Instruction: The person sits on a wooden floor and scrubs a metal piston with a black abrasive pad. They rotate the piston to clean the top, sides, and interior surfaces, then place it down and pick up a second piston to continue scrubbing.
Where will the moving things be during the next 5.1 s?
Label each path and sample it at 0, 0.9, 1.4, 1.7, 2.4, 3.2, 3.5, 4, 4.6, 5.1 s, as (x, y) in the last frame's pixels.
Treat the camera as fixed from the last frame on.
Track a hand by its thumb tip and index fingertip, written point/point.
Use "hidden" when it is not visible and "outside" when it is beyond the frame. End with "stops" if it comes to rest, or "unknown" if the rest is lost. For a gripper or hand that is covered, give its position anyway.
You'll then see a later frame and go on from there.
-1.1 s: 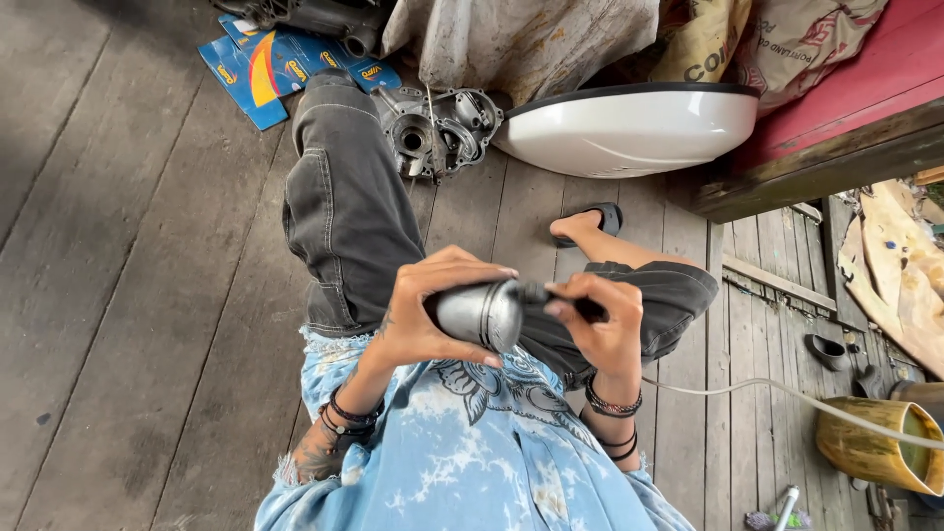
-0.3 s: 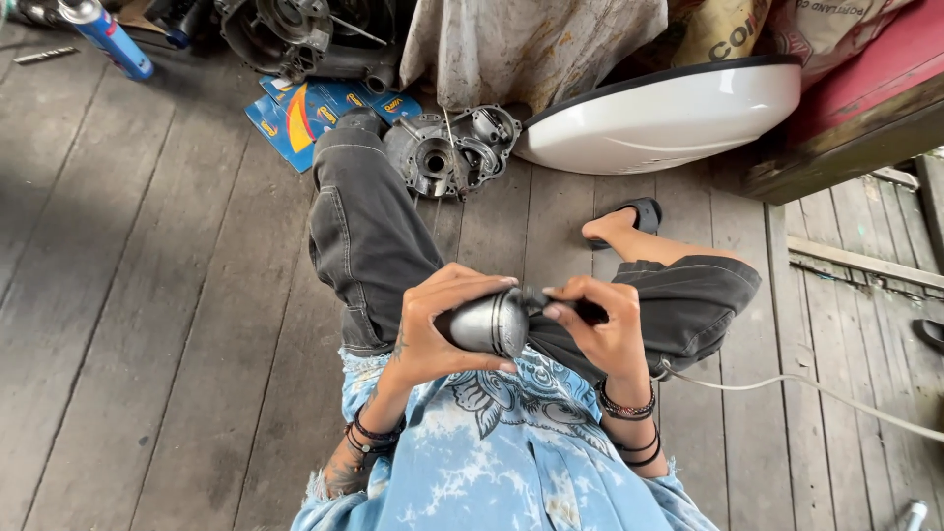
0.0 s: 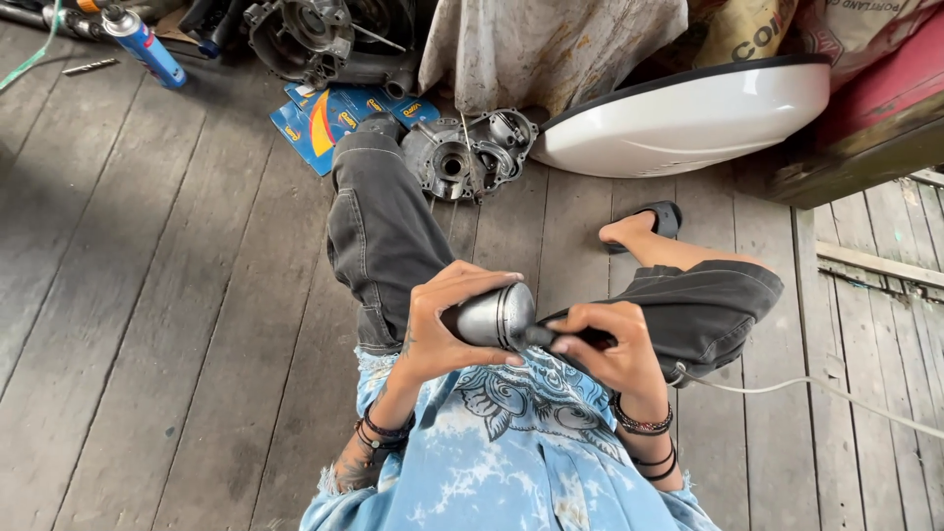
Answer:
silver metal piston: (496, 317) (507, 322) (504, 312) (505, 314) (512, 315) (501, 309) (511, 310) (549, 207) (605, 32) outside
black abrasive pad: (546, 336) (556, 298) (554, 318) (553, 311) (567, 290) (559, 298) (566, 289) (610, 190) (656, 47) (581, 14)
left hand: (529, 361)/(513, 279) (548, 348)/(529, 282) (543, 323)/(521, 269) (542, 325)/(522, 272) (548, 331)/(527, 276) (542, 331)/(509, 268) (549, 338)/(519, 272) (587, 239)/(570, 162) (641, 73)/outside (574, 21)/outside
right hand: (544, 338)/(555, 340) (563, 297)/(562, 300) (559, 312)/(559, 313) (557, 308)/(559, 307) (567, 285)/(561, 281) (558, 294)/(552, 297) (562, 286)/(562, 290) (619, 183)/(612, 186) (661, 40)/(660, 32) (587, 12)/(582, 4)

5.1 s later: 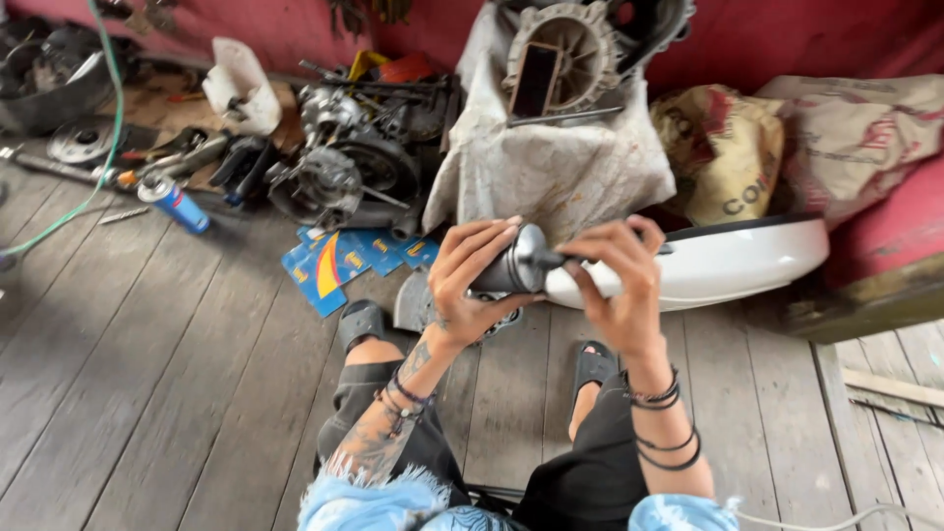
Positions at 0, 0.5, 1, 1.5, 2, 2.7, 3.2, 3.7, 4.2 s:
silver metal piston: (513, 264) (502, 273) (522, 274) (536, 285) (536, 291) (532, 282) (527, 276) (523, 274) (522, 267)
black abrasive pad: (558, 260) (545, 245) (571, 249) (576, 289) (578, 288) (570, 307) (571, 299) (575, 281) (577, 280)
left hand: (548, 283)/(517, 225) (544, 305)/(504, 228) (559, 307)/(534, 237) (567, 311)/(552, 254) (569, 331)/(553, 255) (560, 326)/(552, 252) (551, 311)/(549, 245) (515, 294)/(541, 235) (503, 257)/(535, 224)
right hand: (564, 258)/(559, 251) (549, 249)/(550, 237) (579, 253)/(576, 238) (582, 286)/(577, 271) (581, 288)/(580, 271) (572, 308)/(571, 295) (576, 302)/(575, 286) (585, 283)/(584, 267) (591, 280)/(589, 268)

